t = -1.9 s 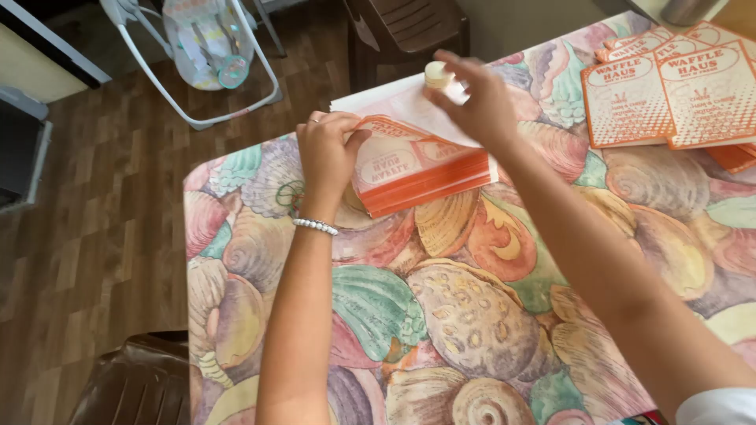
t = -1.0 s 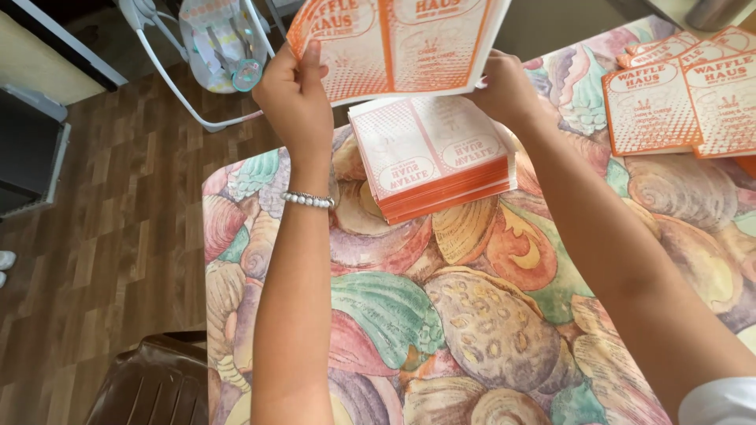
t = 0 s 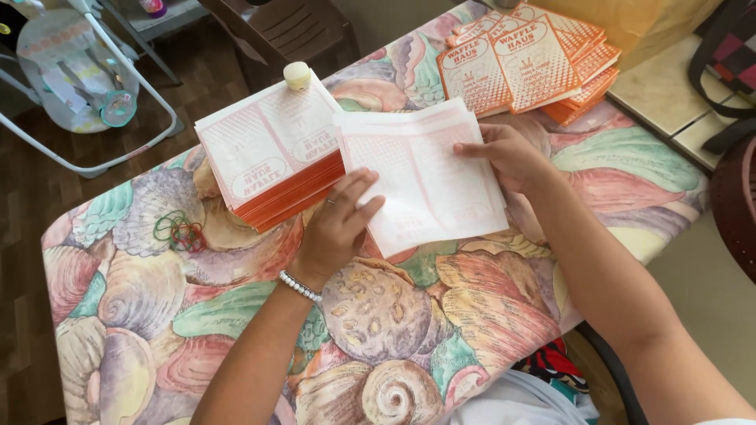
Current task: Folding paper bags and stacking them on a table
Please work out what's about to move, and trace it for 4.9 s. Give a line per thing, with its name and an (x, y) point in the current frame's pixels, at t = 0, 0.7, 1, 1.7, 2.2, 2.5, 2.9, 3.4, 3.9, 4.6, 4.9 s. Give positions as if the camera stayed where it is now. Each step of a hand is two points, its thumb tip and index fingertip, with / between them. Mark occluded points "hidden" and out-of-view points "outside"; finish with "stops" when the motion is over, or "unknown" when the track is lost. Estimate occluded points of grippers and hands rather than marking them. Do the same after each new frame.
orange-and-white printed paper bag sheets: (423, 177) (402, 163) (404, 164) (401, 158) stops
left hand: (372, 210)/(385, 198) (334, 184)/(336, 184) (335, 184)/(337, 188) (335, 186)/(338, 184) (337, 188)/(341, 185) (335, 186)/(338, 180) (344, 181)/(347, 178) (334, 185)/(343, 182) (340, 182)/(348, 180) (344, 183)/(351, 175) (347, 183)/(354, 172)
right hand: (454, 153)/(448, 141) (443, 149)/(458, 132) (443, 153)/(458, 137) (447, 157)/(460, 135) (446, 158)/(460, 137) (445, 160)/(459, 138) (442, 167)/(452, 148) (441, 169)/(450, 151) (443, 167)/(452, 148) (442, 170)/(448, 149) (454, 145)/(501, 92)

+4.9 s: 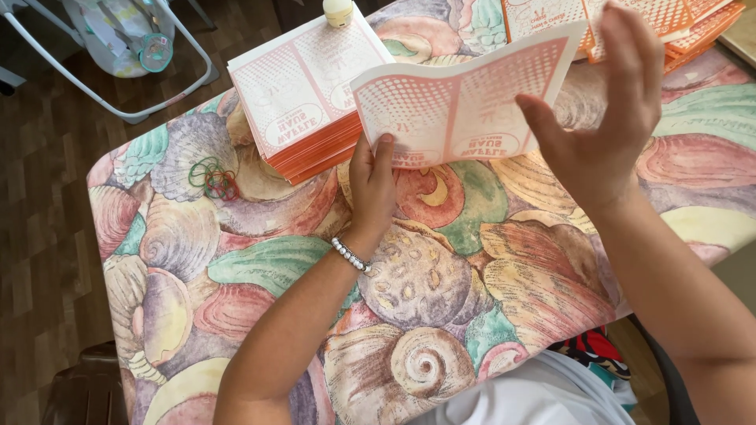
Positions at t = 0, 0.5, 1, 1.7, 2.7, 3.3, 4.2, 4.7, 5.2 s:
orange-and-white printed paper bag sheets: (455, 110) (441, 126) (494, 251) (485, 248) (483, 246) (478, 249) (409, 140) (406, 145) (400, 156)
left hand: (387, 137)/(395, 125) (391, 147)/(399, 136) (385, 203)/(382, 190) (398, 208)/(401, 205) (395, 211)/(401, 197) (394, 199)/(402, 197) (341, 160)/(341, 149) (339, 165)/(338, 146) (338, 169)/(334, 151)
right hand: (525, 93)/(604, 19) (417, 71)/(440, 77) (439, 184)/(457, 180) (432, 196)/(443, 197) (467, 194)/(445, 197) (448, 191)/(449, 188) (464, 149)/(473, 104) (461, 145)/(468, 127) (454, 154)/(453, 119)

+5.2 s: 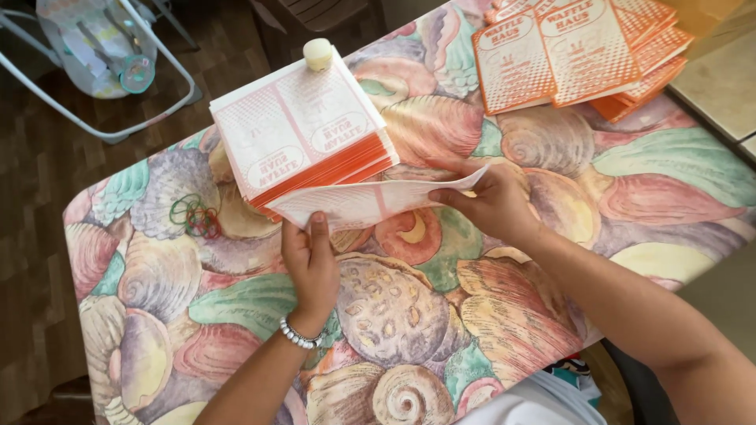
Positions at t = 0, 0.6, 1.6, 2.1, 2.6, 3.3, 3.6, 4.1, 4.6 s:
orange-and-white printed paper bag sheets: (380, 202) (389, 190) (395, 234) (435, 274) stops
left hand: (321, 217)/(317, 199) (319, 218)/(328, 208) (341, 238)/(354, 250) (357, 239)/(351, 215) (367, 237)/(370, 231) (356, 235)/(359, 234) (360, 236)/(368, 231) (357, 240)/(356, 254) (367, 236)/(359, 246)
right hand: (432, 198)/(430, 166) (437, 191)/(445, 175) (360, 174)/(382, 185) (397, 223)/(400, 223) (392, 221)/(391, 214) (407, 220)/(419, 229) (406, 223)/(422, 230) (422, 227)/(395, 222) (418, 230)/(397, 226)

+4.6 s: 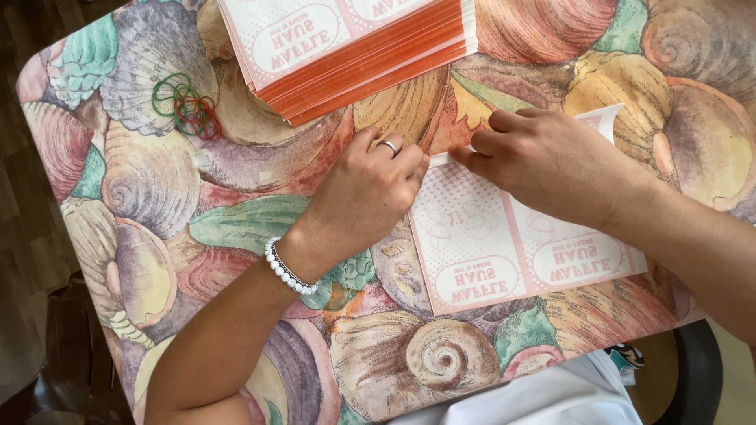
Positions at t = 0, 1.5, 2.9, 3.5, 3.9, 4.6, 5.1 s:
left hand: (423, 163)/(409, 174) (425, 199)/(436, 166) (461, 176)/(496, 142) (464, 183)/(490, 146) (466, 183)/(491, 146) (433, 183)/(463, 166) (433, 198)/(444, 159)
right hand: (492, 159)/(462, 150) (483, 154)/(497, 162) (554, 143)/(523, 137) (606, 134)/(590, 141) (665, 115)/(644, 135) (565, 143)/(561, 145) (598, 141)/(578, 147)

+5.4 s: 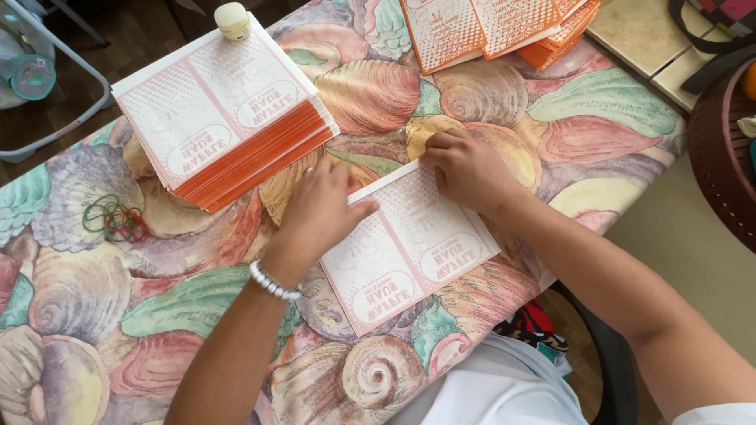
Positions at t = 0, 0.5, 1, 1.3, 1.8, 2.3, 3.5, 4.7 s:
orange-and-white printed paper bag sheets: (398, 244) (400, 240) (406, 150) (401, 148) (390, 184) (403, 269) (386, 256) (388, 257)
left hand: (373, 209)/(351, 190) (393, 204)/(381, 189) (357, 150)/(350, 169) (354, 156)/(341, 185) (357, 171)/(347, 197) (295, 244)/(289, 215) (316, 253)/(299, 218) (320, 247)/(310, 209)
right hand: (438, 160)/(430, 167) (462, 127)/(450, 113) (498, 87)/(491, 84) (585, 29)/(557, 33) (306, 107)/(315, 104) (313, 195)/(327, 195) (314, 210)/(314, 210) (338, 213)/(348, 219)

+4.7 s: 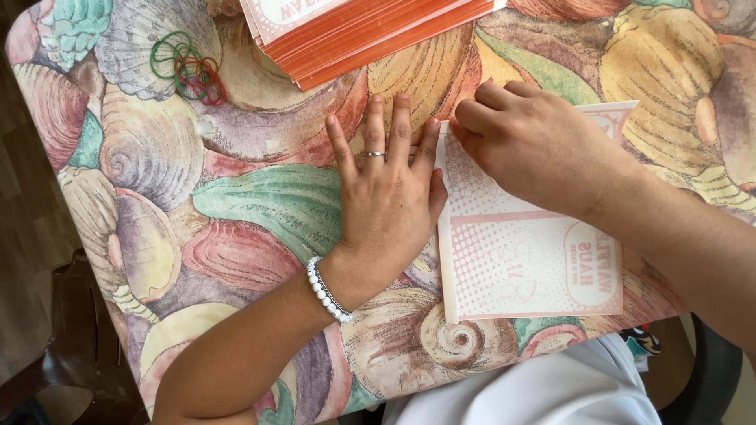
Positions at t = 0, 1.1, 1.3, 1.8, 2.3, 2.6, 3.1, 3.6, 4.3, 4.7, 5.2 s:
left hand: (439, 174)/(441, 119) (451, 177)/(493, 97) (451, 181)/(490, 113) (441, 177)/(474, 123) (446, 167)/(472, 114) (454, 168)/(488, 120) (447, 167)/(490, 116) (476, 171)/(495, 117) (477, 157)/(517, 113) (489, 157)/(547, 101) (498, 155)/(537, 114)
right hand: (478, 135)/(488, 147) (487, 134)/(487, 143) (518, 119)/(512, 128) (626, 103)/(594, 108) (604, 136)/(558, 119) (598, 135)/(531, 115) (592, 127)/(522, 110) (594, 134)/(548, 109) (628, 125)/(573, 94) (615, 124)/(583, 111) (628, 123)/(588, 115)

